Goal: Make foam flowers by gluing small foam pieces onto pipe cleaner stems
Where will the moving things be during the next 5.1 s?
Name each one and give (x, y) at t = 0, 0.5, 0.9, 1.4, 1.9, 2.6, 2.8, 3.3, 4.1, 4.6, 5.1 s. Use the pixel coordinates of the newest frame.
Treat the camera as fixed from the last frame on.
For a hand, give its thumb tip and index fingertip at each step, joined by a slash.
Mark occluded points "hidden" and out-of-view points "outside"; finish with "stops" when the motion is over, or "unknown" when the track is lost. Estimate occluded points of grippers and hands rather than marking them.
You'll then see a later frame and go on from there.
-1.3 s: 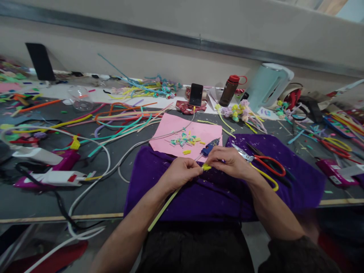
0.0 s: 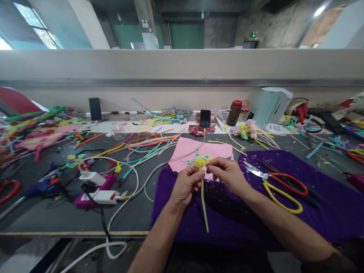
yellow flower on pipe cleaner stem: (202, 194) (205, 194) (205, 194) (204, 194) (207, 195) (208, 195) (210, 196) (209, 196) (211, 202) (207, 205) (215, 194)
left hand: (206, 172)/(200, 176) (209, 172)/(203, 175) (210, 173)/(205, 176) (210, 173)/(205, 177) (208, 172)/(205, 177) (208, 172)/(207, 178) (208, 173)/(207, 178) (210, 173)/(207, 179) (208, 170)/(209, 175) stops
right hand: (209, 168)/(207, 168) (211, 171)/(207, 166) (211, 171)/(207, 167) (210, 172)/(206, 170) (212, 171)/(208, 171) (213, 171)/(208, 171) (212, 172)/(206, 171) (212, 172)/(209, 179) (214, 169)/(209, 169) stops

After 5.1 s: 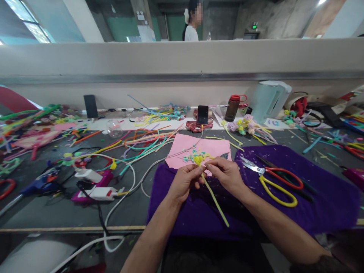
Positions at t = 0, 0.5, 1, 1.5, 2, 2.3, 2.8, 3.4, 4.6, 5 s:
yellow flower on pipe cleaner stem: (209, 190) (207, 191) (206, 191) (206, 191) (206, 191) (206, 190) (203, 194) stops
right hand: (209, 166)/(205, 166) (208, 168)/(201, 165) (207, 169)/(202, 173) (206, 168)/(204, 172) (206, 167)/(205, 171) (206, 167)/(202, 166) (211, 163)/(210, 163) (212, 161)/(211, 164) (211, 162)/(212, 167) (211, 162)/(213, 169)

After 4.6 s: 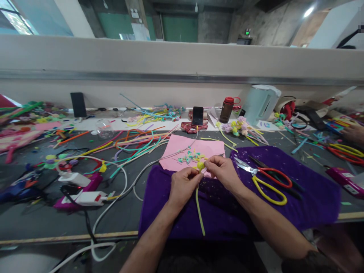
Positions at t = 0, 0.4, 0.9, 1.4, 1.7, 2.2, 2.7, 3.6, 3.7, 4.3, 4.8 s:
yellow flower on pipe cleaner stem: (197, 196) (197, 197) (195, 193) (201, 190) (207, 193) (207, 189) (210, 191) (210, 185) (211, 185) (193, 181) (195, 184)
left hand: (202, 175)/(200, 179) (202, 175)/(200, 180) (198, 169)/(194, 175) (197, 168)/(195, 173) (197, 168)/(198, 172) (197, 169)/(196, 170) (198, 170)/(198, 168) (201, 166)/(202, 165) (203, 165)/(203, 165) (192, 158)/(193, 159) (190, 160)/(193, 161)
right hand: (206, 164)/(207, 169) (207, 164)/(208, 170) (209, 161)/(208, 169) (199, 175)/(202, 178) (200, 176)/(203, 178) (199, 171)/(201, 175) (202, 170)/(201, 173) (203, 168)/(206, 171) (203, 168)/(206, 171) (220, 161)/(225, 163) (222, 164)/(223, 163)

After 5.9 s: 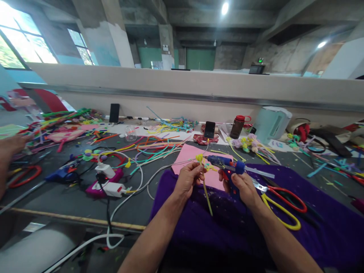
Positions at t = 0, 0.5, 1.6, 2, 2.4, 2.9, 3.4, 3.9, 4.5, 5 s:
yellow flower on pipe cleaner stem: (205, 186) (205, 186) (203, 185) (203, 185) (204, 186) (204, 185) (203, 186) (202, 185) (197, 181) (200, 182)
blue hot glue gun: (226, 165) (225, 167) (222, 168) (222, 168) (222, 168) (223, 168) (224, 168) (224, 169) (224, 172) (231, 186)
left hand: (204, 166)/(203, 168) (204, 166)/(203, 168) (203, 165)/(202, 167) (203, 166)/(202, 167) (203, 166)/(203, 168) (203, 166)/(202, 167) (203, 166)/(202, 167) (202, 165)/(202, 167) (197, 161)/(198, 164) (201, 163)/(201, 165)
right hand: (231, 174)/(220, 175) (228, 174)/(222, 180) (225, 177)/(222, 186) (223, 178)/(222, 188) (224, 178)/(222, 186) (224, 177)/(222, 185) (225, 178)/(222, 185) (226, 177)/(222, 185) (226, 181)/(233, 175) (226, 168)/(225, 170)

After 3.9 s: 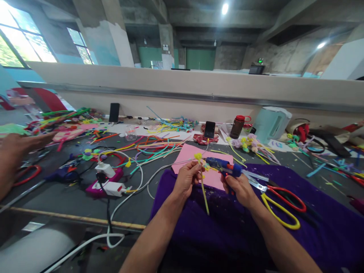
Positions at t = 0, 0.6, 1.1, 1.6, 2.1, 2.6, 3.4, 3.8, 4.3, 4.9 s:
yellow flower on pipe cleaner stem: (202, 184) (198, 180) (200, 181) (200, 182) (205, 190) (206, 192) (208, 194) (208, 197) (205, 197) (193, 196)
blue hot glue gun: (225, 168) (225, 172) (228, 182) stops
left hand: (202, 164)/(202, 166) (197, 161)/(198, 163) (201, 162)/(201, 164) (202, 164)/(203, 166) (207, 166)/(208, 171) (210, 169)/(211, 175) (211, 171)/(212, 177) (212, 173)/(211, 178) (211, 171)/(210, 179) (213, 177)/(210, 182)
right hand: (226, 176)/(222, 184) (226, 180)/(233, 175) (226, 168)/(225, 170) (215, 166)/(215, 167) (216, 172)/(214, 169) (214, 173)/(213, 171) (215, 173)/(214, 174) (215, 173)/(215, 175) (215, 174)/(213, 174) (222, 168)/(221, 170)

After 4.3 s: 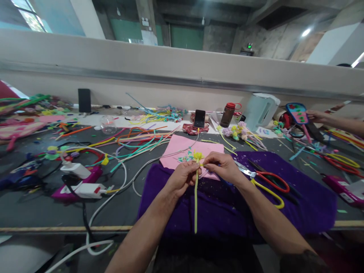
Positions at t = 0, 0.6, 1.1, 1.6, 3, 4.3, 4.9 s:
yellow flower on pipe cleaner stem: (196, 192) (183, 192) (183, 194) (183, 194) (180, 190) (190, 191) (186, 185)
left hand: (202, 164)/(201, 172) (204, 170)/(201, 175) (205, 172)/(202, 177) (205, 172)/(202, 177) (201, 168)/(202, 174) (199, 165)/(195, 168) (190, 157)/(188, 161)
right hand: (206, 167)/(204, 166) (213, 160)/(212, 162) (212, 163)/(211, 164) (212, 165)/(210, 166) (216, 157)/(206, 151) (211, 157)/(205, 160) (211, 152)/(208, 155)

